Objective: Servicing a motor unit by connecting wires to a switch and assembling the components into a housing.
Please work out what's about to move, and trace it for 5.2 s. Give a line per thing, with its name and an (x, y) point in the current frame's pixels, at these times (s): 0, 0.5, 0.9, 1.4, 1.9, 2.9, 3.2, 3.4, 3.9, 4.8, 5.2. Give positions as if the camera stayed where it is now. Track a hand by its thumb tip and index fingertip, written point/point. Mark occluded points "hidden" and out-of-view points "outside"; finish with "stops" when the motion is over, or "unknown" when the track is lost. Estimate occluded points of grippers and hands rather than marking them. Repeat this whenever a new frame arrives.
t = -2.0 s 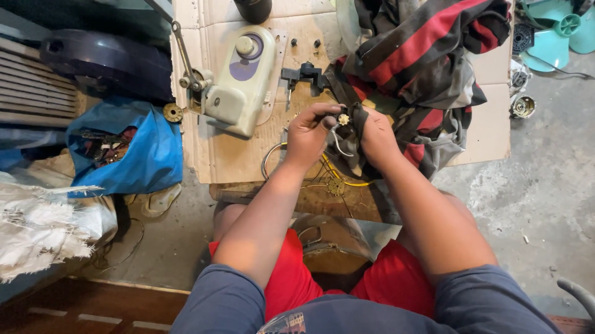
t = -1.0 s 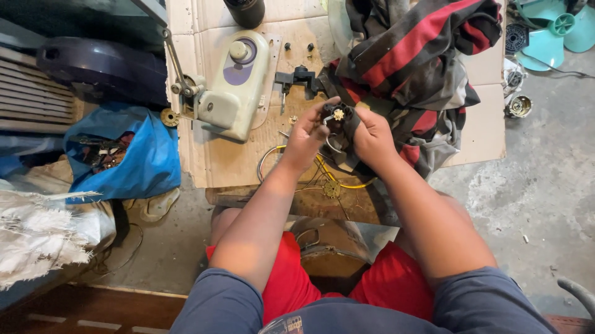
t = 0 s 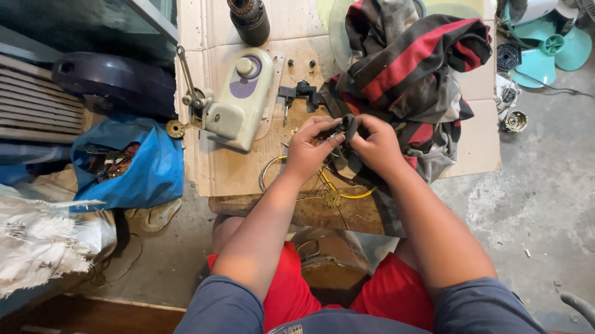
small black rotary switch with wires: (338, 131) (334, 125) (332, 128) (335, 127) (336, 127) (337, 129) (326, 121) (325, 120) (330, 128) stops
left hand: (344, 138)/(339, 120) (335, 133)/(329, 117) (331, 129)/(333, 123) (332, 128)/(331, 121) (337, 132)/(335, 121) (337, 133)/(336, 120) (321, 123)/(322, 115) (323, 126)/(321, 115) (333, 134)/(324, 123) (335, 129)/(328, 126) (336, 133)/(330, 127)
right hand: (351, 133)/(349, 131) (351, 127)/(349, 123) (347, 132)/(343, 127) (346, 139)/(344, 140) (352, 125)/(349, 144) (353, 127)/(350, 140) (367, 118)/(352, 122) (347, 130)/(341, 119) (335, 138)/(339, 125) (340, 138)/(349, 136) (337, 136)/(348, 132)

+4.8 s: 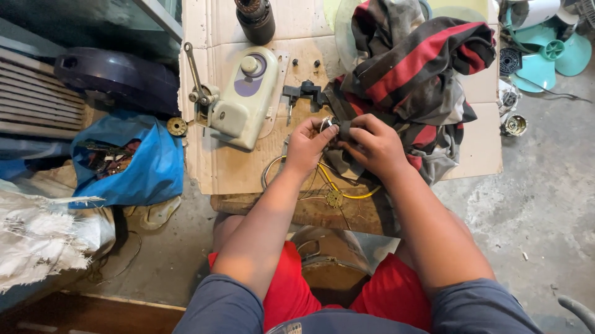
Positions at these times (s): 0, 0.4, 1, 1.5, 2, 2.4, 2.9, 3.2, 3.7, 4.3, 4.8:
small black rotary switch with wires: (330, 126) (332, 128) (323, 119) (322, 120) (328, 123) (324, 128) (328, 129) (327, 132) stops
left hand: (337, 129)/(331, 126) (339, 133)/(332, 127) (324, 124)/(321, 110) (324, 124)/(321, 113) (337, 130)/(330, 116) (340, 132)/(335, 117) (340, 138)/(334, 123) (338, 137)/(336, 123) (341, 144)/(338, 127) stops
right hand: (343, 138)/(352, 136) (339, 136)/(351, 132) (368, 129)/(355, 119) (348, 128)/(344, 121) (352, 133)/(350, 125) (346, 134)/(348, 124) (345, 136)/(344, 125) (341, 139)/(340, 138) (342, 145)/(346, 143) (344, 149)/(347, 140) (343, 146)/(350, 145)

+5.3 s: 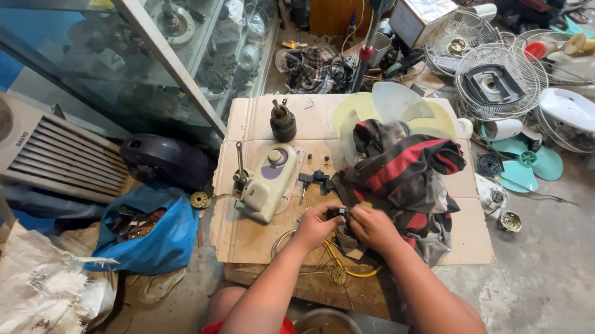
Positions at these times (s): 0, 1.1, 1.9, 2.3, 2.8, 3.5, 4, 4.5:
left hand: (347, 221)/(345, 207) (344, 215)/(339, 210) (341, 211)/(343, 203) (343, 213)/(341, 203) (340, 210)/(343, 203) (341, 212)/(341, 198) (337, 206)/(337, 196) (336, 207)/(338, 199)
right hand: (347, 221)/(357, 222) (355, 217)/(350, 210) (356, 212)/(354, 211) (348, 212)/(351, 202) (348, 216)/(355, 204) (347, 211)/(353, 201) (354, 205)/(360, 198) (346, 210)/(353, 204)

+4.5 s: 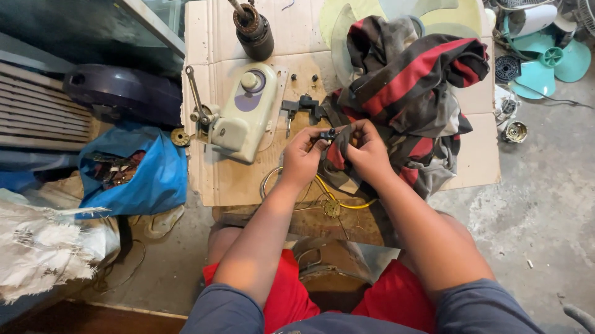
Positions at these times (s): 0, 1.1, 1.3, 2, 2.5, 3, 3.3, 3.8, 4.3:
left hand: (326, 139)/(327, 130) (332, 153)/(329, 135) (334, 153)/(330, 137) (335, 151)/(330, 137) (334, 146)/(329, 143) (336, 148)/(328, 142) (333, 147)/(328, 141) (328, 140)/(318, 117) (331, 148)/(324, 130)
right hand: (338, 140)/(347, 131) (345, 151)/(339, 144) (344, 155)/(342, 148) (348, 147)/(338, 151) (347, 150)/(337, 155) (344, 151)/(342, 153) (346, 149)/(340, 155) (349, 144)/(342, 136) (336, 144)/(334, 137)

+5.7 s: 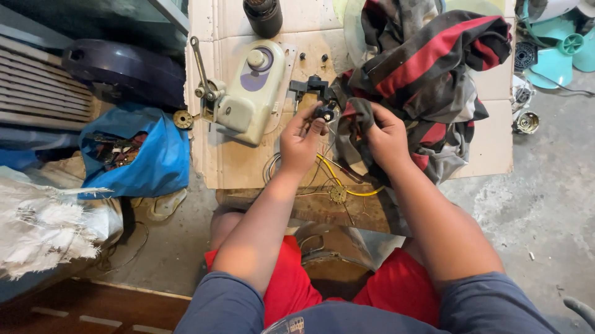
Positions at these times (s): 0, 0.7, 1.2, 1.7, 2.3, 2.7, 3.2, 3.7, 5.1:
small black rotary switch with wires: (325, 113) (336, 128) (326, 121) (315, 125) (320, 131) (321, 146) stops
red, black and grey striped cloth: (421, 83) (420, 86) (417, 86) (410, 85) (413, 84) (431, 90) (451, 95) (445, 95) (420, 87)
black plastic bracket with metal pin: (310, 87) (310, 87) (310, 87) (310, 87) (310, 87) (310, 87) (298, 79) (317, 151) (313, 129)
left hand: (321, 120)/(320, 105) (345, 139)/(337, 114) (334, 130)/(325, 104) (326, 131)/(314, 111) (326, 141)/(321, 118) (315, 102)/(303, 70) (294, 89)/(279, 76) (303, 133)/(319, 139) (300, 112)/(319, 116)
right hand: (359, 115)/(354, 111) (344, 131)/(345, 128) (361, 113)/(352, 119) (345, 125)/(345, 119) (358, 116)/(352, 114) (370, 109)/(361, 109) (384, 113)/(377, 113) (348, 138)/(346, 120) (333, 140)/(321, 138)

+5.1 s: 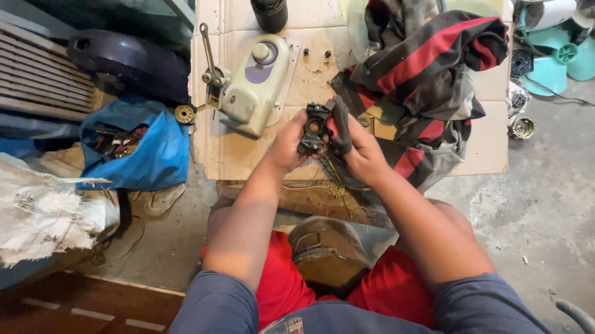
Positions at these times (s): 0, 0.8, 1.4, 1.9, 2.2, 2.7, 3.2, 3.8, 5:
red, black and grey striped cloth: (418, 89) (423, 85) (419, 86) (412, 85) (414, 86) (408, 85) (415, 89) (413, 89) (431, 102)
black plastic bracket with metal pin: (315, 129) (324, 129) (303, 119) (318, 131) (321, 129) (318, 125) (320, 124) (356, 107) (374, 114)
left hand: (303, 111)/(321, 116) (313, 114)/(326, 109) (280, 108)/(298, 105) (303, 115)/(322, 112) (303, 116)/(320, 113) (298, 114)/(314, 111) (303, 107)/(317, 110) (277, 109)/(290, 95) unknown
right hand: (335, 137)/(324, 135) (340, 135)/(328, 120) (342, 139)/(342, 132) (327, 143)/(338, 147) (320, 147)/(330, 147) (323, 146)/(332, 144) (332, 141)/(340, 144) (358, 127)/(363, 124) (375, 134)/(384, 129)

